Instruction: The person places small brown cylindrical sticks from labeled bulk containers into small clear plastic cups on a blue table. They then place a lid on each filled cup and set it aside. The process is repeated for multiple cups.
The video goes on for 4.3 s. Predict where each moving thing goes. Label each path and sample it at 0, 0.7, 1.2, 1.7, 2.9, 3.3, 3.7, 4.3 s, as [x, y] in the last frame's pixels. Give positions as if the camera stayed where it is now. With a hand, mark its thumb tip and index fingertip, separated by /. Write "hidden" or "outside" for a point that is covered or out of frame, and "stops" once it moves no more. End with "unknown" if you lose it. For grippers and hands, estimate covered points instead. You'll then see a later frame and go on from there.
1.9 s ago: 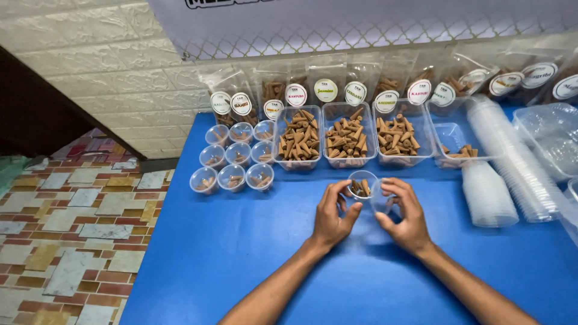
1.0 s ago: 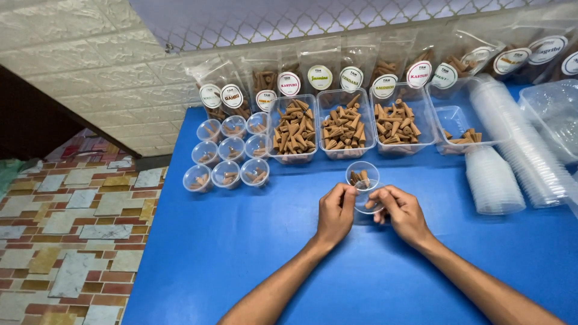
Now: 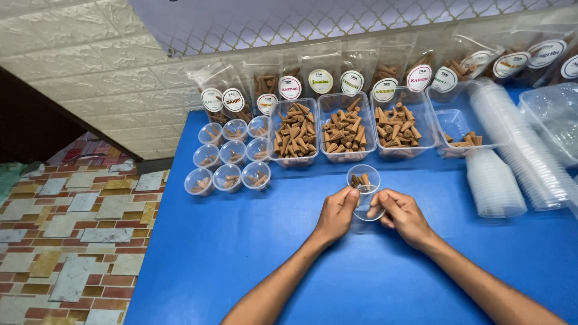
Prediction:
round clear plastic lid: [368, 207] [371, 205] [368, 196] [368, 204] [373, 208] [375, 206] [414, 170] [396, 171]
left hand: [356, 190]/[357, 207] [359, 193]/[360, 208] [357, 190]/[359, 205] [356, 188]/[356, 207] [360, 194]/[358, 210] [360, 193]/[357, 199] [375, 203]/[349, 161] [375, 206]/[359, 170]
right hand: [382, 192]/[372, 203] [383, 191]/[372, 196] [382, 189]/[372, 192] [380, 190]/[372, 196] [385, 189]/[378, 197] [388, 188]/[381, 197] [423, 165]/[422, 166] [396, 171]/[393, 165]

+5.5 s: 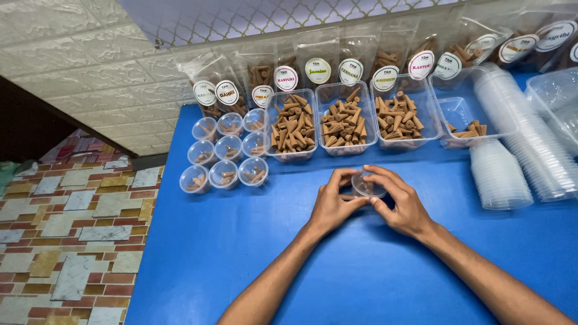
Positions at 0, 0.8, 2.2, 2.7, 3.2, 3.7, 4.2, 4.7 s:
clear plastic cup of brown cones: [367, 184] [366, 182] [368, 179] [363, 179] [366, 185] [369, 194] [359, 189] [364, 197]
round clear plastic lid: [369, 182] [386, 172] [371, 176] [363, 176] [366, 183] [369, 194] [359, 188] [364, 196]
left hand: [370, 199]/[357, 171] [369, 200]/[356, 160] [364, 194]/[364, 166] [353, 183]/[358, 164] [355, 186]/[360, 162] [360, 193]/[369, 170] [344, 177]/[354, 160] [357, 181]/[366, 174]
right hand: [369, 197]/[363, 178] [388, 183]/[382, 165] [371, 196]/[365, 177] [371, 194]/[377, 158] [377, 190]/[371, 171] [383, 181]/[373, 180] [370, 189]/[363, 171] [372, 184]/[367, 184]

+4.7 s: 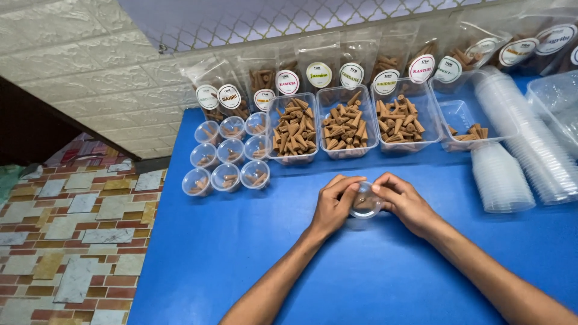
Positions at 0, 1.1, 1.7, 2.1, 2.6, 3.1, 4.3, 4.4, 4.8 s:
clear plastic cup of brown cones: [364, 200] [278, 171] [198, 126] [194, 127] [199, 124] stops
round clear plastic lid: [364, 199] [276, 169] [196, 122] [192, 123] [197, 122] stops
small clear plastic cup: hidden hidden hidden hidden hidden hidden [535, 223] [533, 235] [410, 198]
left hand: [357, 184]/[366, 177] [281, 191]/[264, 158] [204, 135]/[187, 117] [195, 138]/[167, 116] [328, 199]/[331, 192] [375, 204]/[379, 200] [516, 242]/[529, 200] [516, 245]/[529, 198] [409, 216]/[408, 181]
right hand: [372, 187]/[368, 187] [282, 189]/[276, 156] [204, 133]/[194, 118] [205, 132]/[192, 115] [333, 197]/[324, 185] [377, 203]/[374, 195] [556, 212]/[545, 211] [550, 216]/[541, 214] [426, 203]/[424, 182]

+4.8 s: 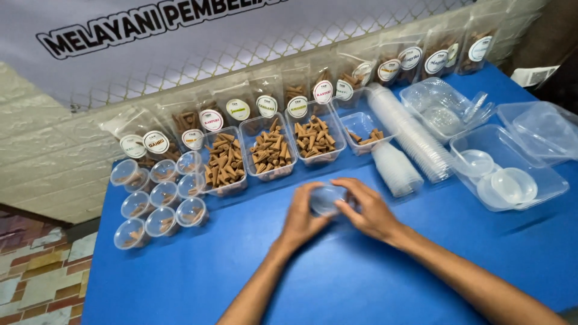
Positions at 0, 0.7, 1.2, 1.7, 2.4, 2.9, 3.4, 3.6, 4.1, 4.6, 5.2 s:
small clear plastic cup: [327, 200] [300, 188] [298, 187] [294, 186] stops
left hand: [333, 216]/[323, 185] [308, 205]/[290, 173] [306, 202]/[286, 172] stops
right hand: [339, 201]/[332, 183] [316, 191]/[308, 176] [349, 116]/[352, 116] [354, 127]/[352, 126] [290, 191]/[288, 185] [290, 191]/[287, 181] [346, 109]/[348, 103] [351, 129]/[352, 121] [345, 131]/[348, 125] [297, 181]/[288, 178] [294, 183]/[288, 176]

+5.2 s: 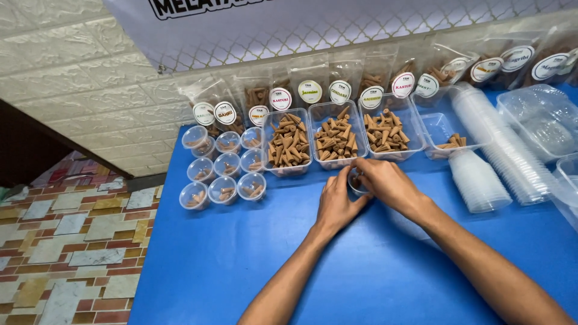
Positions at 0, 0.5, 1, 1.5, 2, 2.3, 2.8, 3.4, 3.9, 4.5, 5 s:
brown incense cone: hidden hidden hidden hidden hidden hidden [411, 113] [367, 182] [369, 181] stops
right hand: [361, 178]/[356, 169] [358, 177]/[355, 168] [360, 179]/[357, 170] [440, 110]/[442, 102] [431, 146]/[421, 140] [430, 145]/[424, 137] [420, 113]/[414, 108] [368, 181]/[368, 179] [373, 172]/[374, 169] [438, 133]/[439, 132] [440, 145]/[437, 145]

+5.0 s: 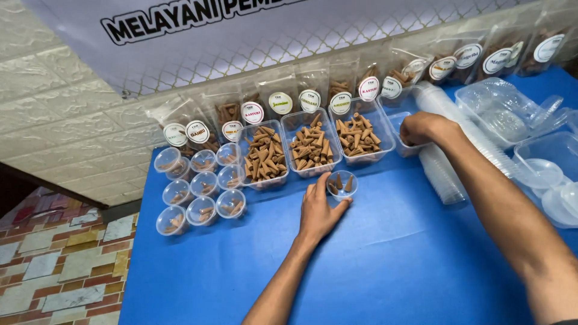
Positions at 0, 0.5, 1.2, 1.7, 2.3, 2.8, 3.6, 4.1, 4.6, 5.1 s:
right hand: [407, 143]/[405, 143] [382, 123]/[382, 117] [347, 189]/[349, 183] [347, 189]/[351, 185] [406, 145]/[399, 143] [402, 124]/[396, 126] [337, 193]/[337, 190] [337, 194]/[337, 188] [366, 191]/[349, 170] [351, 204]/[351, 167]

